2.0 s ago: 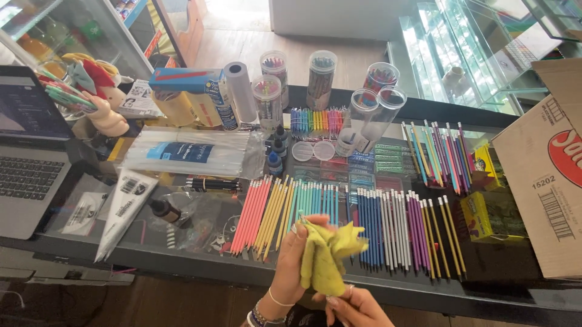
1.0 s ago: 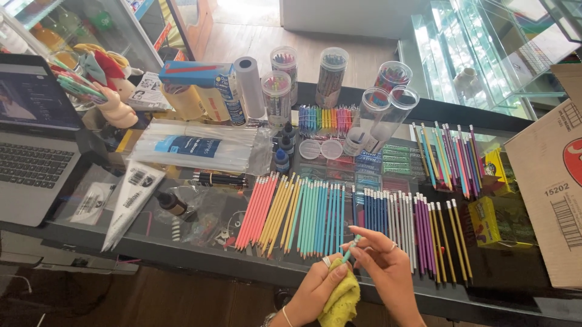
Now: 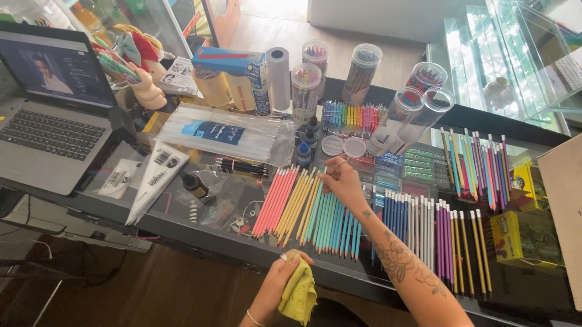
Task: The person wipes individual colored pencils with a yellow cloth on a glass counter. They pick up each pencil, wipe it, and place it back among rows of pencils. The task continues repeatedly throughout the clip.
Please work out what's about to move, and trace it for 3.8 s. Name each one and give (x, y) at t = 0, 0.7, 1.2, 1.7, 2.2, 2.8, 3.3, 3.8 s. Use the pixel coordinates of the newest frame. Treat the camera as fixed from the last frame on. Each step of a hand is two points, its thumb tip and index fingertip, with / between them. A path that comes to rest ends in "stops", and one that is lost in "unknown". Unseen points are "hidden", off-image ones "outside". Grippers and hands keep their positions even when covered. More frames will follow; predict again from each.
yellow cloth: (297, 292) (300, 285) (300, 285) (302, 285) (298, 274) (354, 273) (370, 318) outside
gold pencil: hidden hidden hidden (446, 159) (453, 163) (415, 213) (365, 277) (406, 287)
left hand: (299, 253)/(311, 265) (299, 246)/(311, 260) (292, 246)/(307, 258) (295, 248)/(308, 259) (290, 245)/(311, 248) (335, 235)/(354, 243) (369, 274)/(379, 290) (410, 301)/(406, 312)
right hand: (320, 173)/(324, 169) (318, 225)/(315, 194) (390, 193)/(399, 174) (441, 173)/(458, 165) (444, 180)/(448, 190) (354, 299)/(349, 324) (385, 324)/(371, 312) (418, 277)/(407, 277)

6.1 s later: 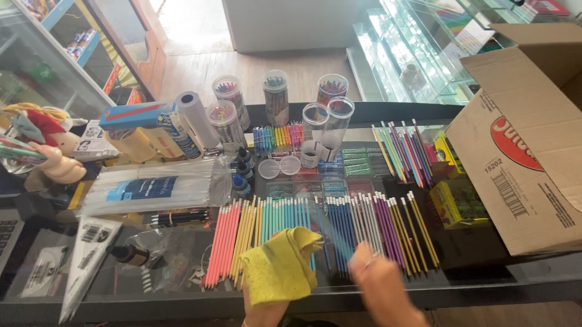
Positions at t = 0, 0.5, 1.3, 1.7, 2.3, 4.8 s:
yellow cloth: hidden (284, 276) (339, 317) (340, 318) (274, 311) (274, 300)
light blue pencil: (335, 238) (299, 295) (348, 269) (350, 261) (316, 243) (315, 242)
right hand: (359, 255)/(357, 270) (309, 318)/(318, 324) (345, 265)/(332, 272) (353, 243)/(344, 252) (309, 221)/(315, 200) (479, 237)/(473, 191)

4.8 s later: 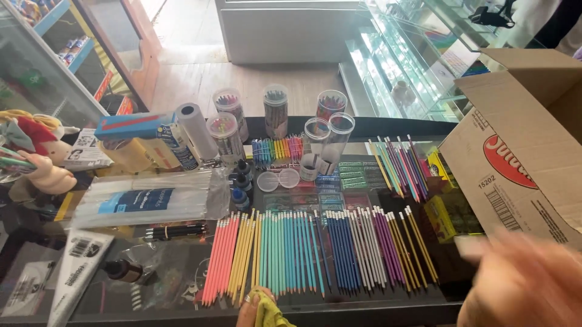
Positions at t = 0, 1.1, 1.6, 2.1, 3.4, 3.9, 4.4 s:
yellow cloth: (270, 313) (252, 303) (315, 267) (346, 309) (306, 323) (297, 323) (298, 322)
purple pencil: hidden (421, 155) (318, 282) (318, 265) (432, 250) (388, 243) hidden
left hand: (258, 291)/(271, 298) (281, 293)/(270, 282) (283, 248)/(310, 237) (323, 272)/(340, 278) (304, 294)/(313, 304) (286, 293)/(298, 299) (287, 294)/(299, 299)
right hand: (487, 251)/(478, 206) (425, 184)/(430, 188) (335, 304)/(339, 310) (319, 296)/(335, 305) (439, 222)/(431, 219) (373, 216)/(384, 222) (377, 228)/(382, 214)

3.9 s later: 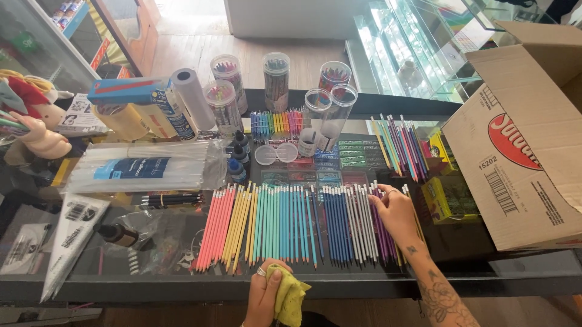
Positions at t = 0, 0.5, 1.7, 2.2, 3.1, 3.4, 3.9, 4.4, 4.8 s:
yellow cloth: (288, 295) (289, 295) (287, 290) (267, 277) (323, 284) (317, 298) (339, 304) (302, 298) (280, 292)
purple pencil: hidden hidden (425, 153) (433, 160) (303, 238) (315, 256) (345, 262) (422, 218) (387, 220)
left hand: (278, 267)/(291, 273) (280, 268)/(292, 273) (271, 266)/(287, 275) (252, 256)/(264, 252) (301, 240)/(316, 241) (321, 262)/(329, 271) (347, 271)/(357, 269) (304, 281)/(308, 271) (272, 261)/(280, 270)
right hand: (369, 196)/(380, 203) (373, 208)/(378, 195) (419, 179)/(432, 188) (436, 182)/(435, 197) (319, 297)/(318, 308) (351, 290)/(337, 259) (350, 248)/(339, 252) (437, 191)/(429, 192) (378, 196)/(385, 203)

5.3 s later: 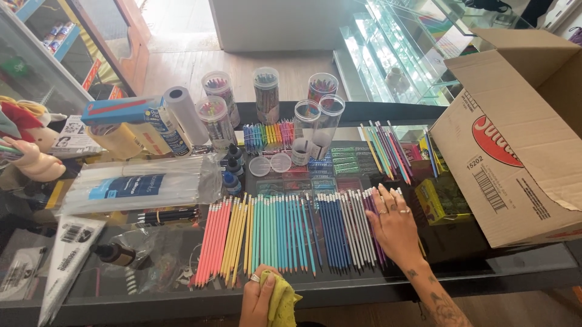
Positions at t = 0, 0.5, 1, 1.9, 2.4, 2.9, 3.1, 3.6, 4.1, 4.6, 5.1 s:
yellow cloth: (281, 301) (283, 299) (279, 298) (272, 261) (310, 275) (324, 290) (326, 296) (341, 300) (269, 294) (266, 296) (252, 296)
dark blue pencil: (431, 153) (431, 153) (432, 150) (365, 237) (310, 272) (312, 251) (328, 260) (354, 257) (340, 228) hidden hidden
left hand: (272, 271)/(282, 280) (274, 272)/(284, 280) (268, 273)/(279, 283) (251, 252)/(273, 245) (292, 244)/(312, 246) (314, 253)/(324, 259) (331, 265)/(336, 273) (346, 276)/(342, 292) (259, 268)/(270, 272) (247, 271)/(261, 273) (229, 269)/(250, 273)
right hand: (367, 214)/(374, 190) (375, 213)/(384, 186) (435, 168)/(439, 171) (370, 257)/(363, 255) (326, 310)/(323, 314) (337, 296)/(327, 300) (355, 263)/(335, 245) (362, 231)/(353, 241) (331, 194)/(330, 200) (309, 207)/(317, 188) (423, 164)/(437, 160)

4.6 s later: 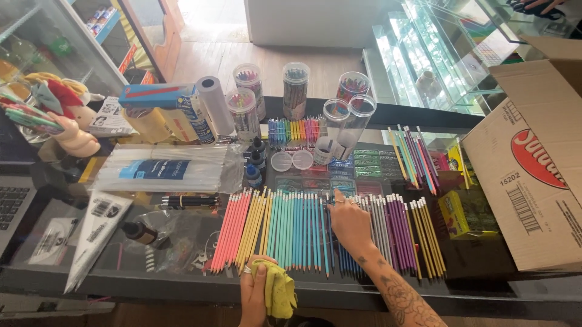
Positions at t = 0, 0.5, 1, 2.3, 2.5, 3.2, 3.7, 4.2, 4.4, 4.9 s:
yellow cloth: (278, 290) (265, 288) (261, 283) (338, 295) (333, 296) (365, 313) (295, 292) (291, 293) (293, 291) (264, 273)
gold pencil: (463, 164) (463, 158) (464, 171) (319, 247) (334, 251) (387, 271) (458, 243) (433, 232) hidden hidden
left hand: (262, 263)/(275, 266) (245, 259)/(265, 265) (239, 258)/(261, 255) (317, 254)/(335, 263) (330, 260)/(342, 270) (374, 288)/(374, 289) (291, 262)/(301, 271) (279, 263)/(291, 269) (279, 263)/(292, 268) (250, 248)/(272, 251)
right hand: (327, 207)/(337, 189) (453, 174)/(468, 171) (462, 190)/(470, 190) (332, 293)/(334, 307) (354, 293)/(344, 290) (389, 261)/(383, 262) (451, 212)/(449, 205) (408, 218)/(418, 206) (411, 212)/(419, 202) (402, 172)/(411, 169)

